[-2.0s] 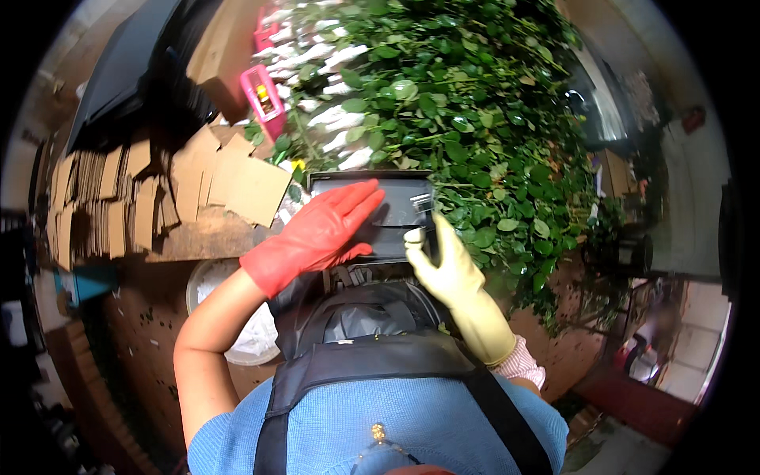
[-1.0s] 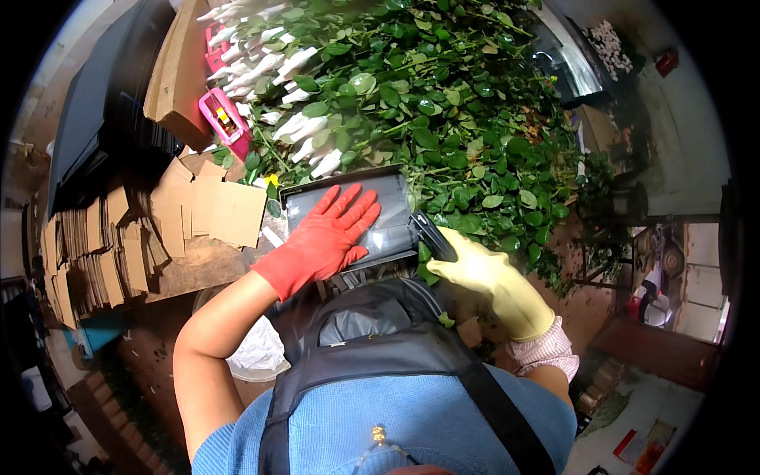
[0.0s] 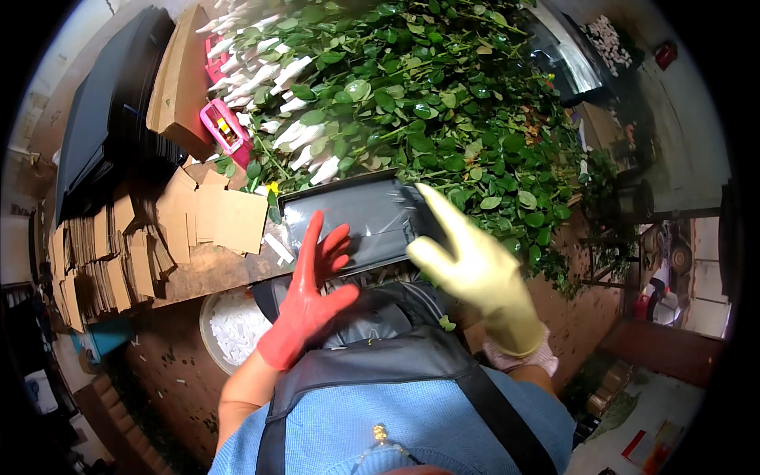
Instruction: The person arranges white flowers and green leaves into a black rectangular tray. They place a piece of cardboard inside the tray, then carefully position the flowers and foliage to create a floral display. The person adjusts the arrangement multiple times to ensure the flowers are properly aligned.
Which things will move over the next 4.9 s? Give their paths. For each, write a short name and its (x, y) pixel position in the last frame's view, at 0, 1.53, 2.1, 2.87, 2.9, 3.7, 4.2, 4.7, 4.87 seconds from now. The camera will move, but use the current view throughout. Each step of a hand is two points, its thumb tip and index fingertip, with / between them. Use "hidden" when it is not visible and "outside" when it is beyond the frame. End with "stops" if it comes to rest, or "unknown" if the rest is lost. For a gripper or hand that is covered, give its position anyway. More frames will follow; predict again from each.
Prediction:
black stapler: (420, 214) (277, 238) (277, 238) (277, 238) (277, 238) (277, 238) hidden hidden hidden
left hand: (357, 287)/(324, 217) (247, 153)/(250, 166) (343, 224)/(328, 239) (235, 149)/(231, 152) (236, 145)/(233, 151) (251, 158)/(258, 159) (370, 168)/(378, 159) (396, 145)/(409, 113) (390, 149)/(407, 118)
right hand: (419, 249)/(427, 196) (436, 231)/(420, 216) (425, 230)/(410, 211) (365, 219)/(349, 202) (360, 217)/(345, 204) (272, 206)/(289, 208) (407, 271)/(384, 285) (405, 262)/(390, 275) (404, 259)/(392, 269)

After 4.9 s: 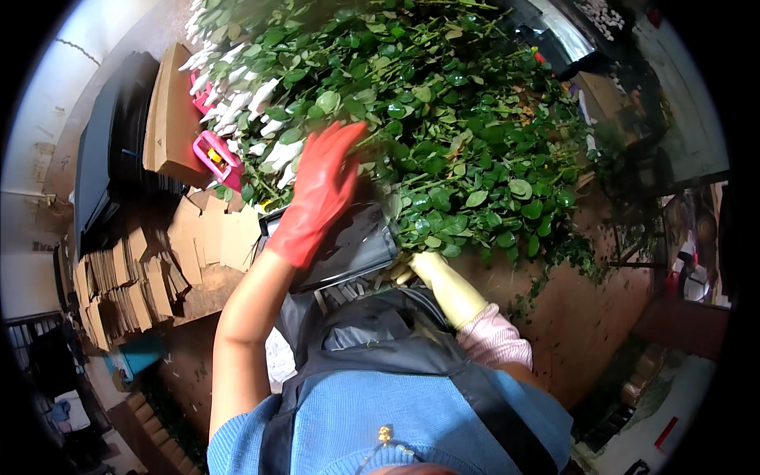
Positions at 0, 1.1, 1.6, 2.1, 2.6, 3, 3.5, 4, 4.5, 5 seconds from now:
rose bouquet in black wrapping: (354, 241) (358, 245) (511, 356) (519, 323) (500, 350) (477, 399) (467, 384) hidden hidden hidden
black corrugated sheet: hidden hidden hidden hidden hidden hidden hidden hidden (69, 215) (72, 197)
left hand: (353, 159)/(362, 125) (268, 212)/(315, 200) (475, 371)/(513, 331) (481, 288)/(487, 274) (443, 311)/(458, 295) (408, 291)/(416, 276) (413, 280)/(416, 265) (364, 285)/(376, 255) (147, 234)/(129, 224) (80, 243)/(80, 241)
right hand: (403, 263)/(393, 274) (383, 341)/(371, 343) (488, 322)/(464, 293) (523, 337)/(521, 319) (513, 362)/(504, 364) (484, 414)/(470, 422) (473, 408)/(459, 408) (527, 280)/(534, 265) (335, 288)/(306, 260) (353, 295)/(329, 262)

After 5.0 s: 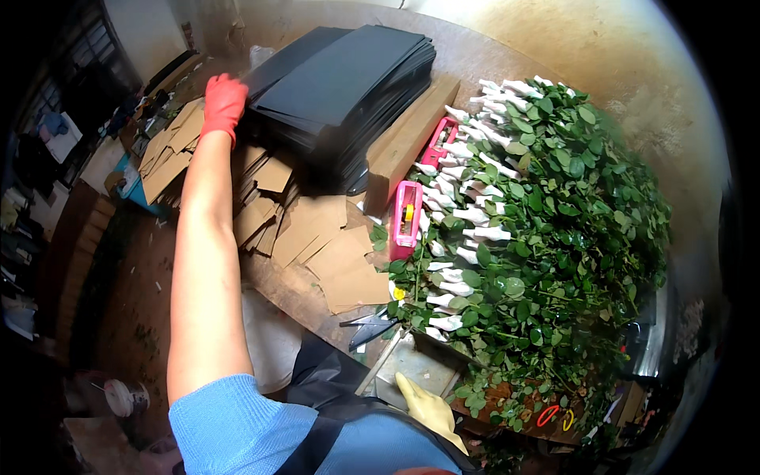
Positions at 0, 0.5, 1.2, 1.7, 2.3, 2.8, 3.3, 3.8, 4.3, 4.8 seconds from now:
black corrugated sheet: (285, 62) (286, 47) (573, 440) (442, 441) (422, 383) (435, 366) (447, 355) (410, 380) (438, 371) (438, 371)
brown cardboard piece: hidden hidden hidden hidden (356, 284) (356, 284) (345, 269) (336, 260) (407, 366) (404, 367)
left hand: (239, 95)/(239, 93) (288, 11)/(277, 14) (442, 310)/(462, 292) (406, 385)/(382, 416) (402, 385)/(431, 352) (406, 385)/(433, 353) (419, 350)/(433, 339) (411, 387)/(438, 350) (415, 365)/(429, 355) (390, 369)/(403, 362)

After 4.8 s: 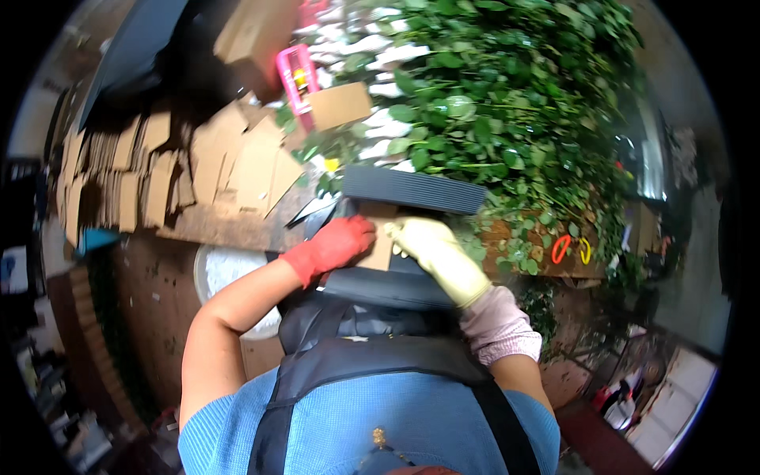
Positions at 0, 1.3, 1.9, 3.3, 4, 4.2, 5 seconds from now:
brown cardboard piece: (376, 243) (383, 221) (383, 221) (383, 221) hidden hidden hidden
leafy pale rose stem: hidden hidden (390, 237) (421, 252) hidden hidden hidden
long leafy rose stem: hidden hidden hidden hidden (483, 122) (483, 110) (501, 111)
left hand: (364, 251)/(375, 237) (359, 270)/(372, 255) (364, 269)/(376, 234) (367, 249)/(372, 214) (378, 248)/(386, 226) (374, 238)/(384, 221) (374, 242)/(383, 216)
right hand: (391, 230)/(402, 241) (469, 232)/(464, 227) (491, 223)/(479, 212) (492, 253)/(485, 239) (512, 163)/(511, 151) (516, 121)/(512, 112) (492, 241)/(496, 236)

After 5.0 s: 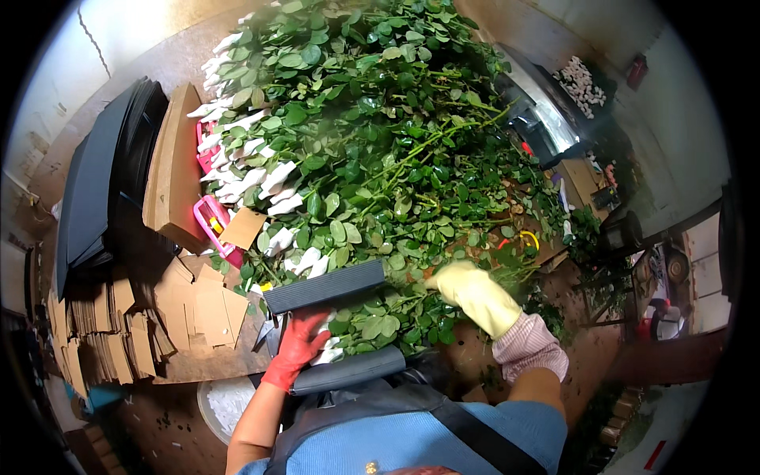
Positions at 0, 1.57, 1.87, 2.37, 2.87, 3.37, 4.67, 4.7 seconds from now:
rose stem with reddish leaves: hidden (364, 156) (364, 156) (377, 143) (348, 253) (347, 322) hidden hidden
white net bud sleeve: hidden (296, 143) (296, 143) (296, 140) (224, 280) (309, 330) hidden hidden
white net bud sleeve: hidden hidden hidden hidden hidden hidden (306, 316) (285, 315)
left hand: (330, 337)/(327, 312) (329, 327)/(326, 314) (330, 325)/(329, 314) (327, 324)/(326, 313) (327, 319)/(320, 307) (328, 318)/(322, 305) (291, 315)/(287, 312) (276, 318)/(275, 316)
right hand: (432, 287)/(435, 280) (428, 196)/(400, 179) (429, 223)/(422, 206) (444, 137)/(437, 124) (498, 221)/(494, 217) (388, 316)/(372, 290) (340, 314)/(336, 291) (341, 315)/(337, 292)

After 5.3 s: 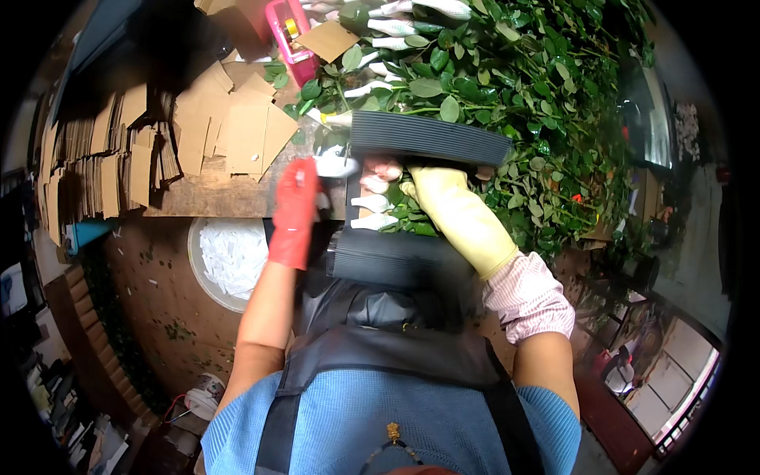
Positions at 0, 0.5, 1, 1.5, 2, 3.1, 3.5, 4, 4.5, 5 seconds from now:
leafy pale rose stem: (416, 226) (416, 226) (396, 224) (390, 223) hidden (406, 225) stops
white net bud sleeve: (375, 222) (375, 222) (375, 222) (290, 205) hidden hidden hidden hidden hidden hidden
white net bud sleeve: (373, 203) (367, 203) (332, 253) (280, 253) hidden hidden hidden hidden hidden hidden
left hand: (324, 166)/(326, 166) (354, 199)/(350, 200) (364, 227)/(351, 222) (276, 219)/(274, 218) (382, 226)/(363, 166) (381, 211)/(377, 175) (385, 196)/(377, 177) (385, 195)/(364, 158) (385, 182)/(369, 159) (384, 185)/(368, 168)
right hand: (404, 187)/(411, 155) (415, 201)/(422, 182) (396, 228)/(399, 220) (413, 229)/(403, 218) (392, 223)/(394, 213) (404, 192)/(406, 191) (410, 191)/(412, 167) (402, 185)/(396, 173) (415, 183)/(403, 169) (399, 184)/(379, 163)

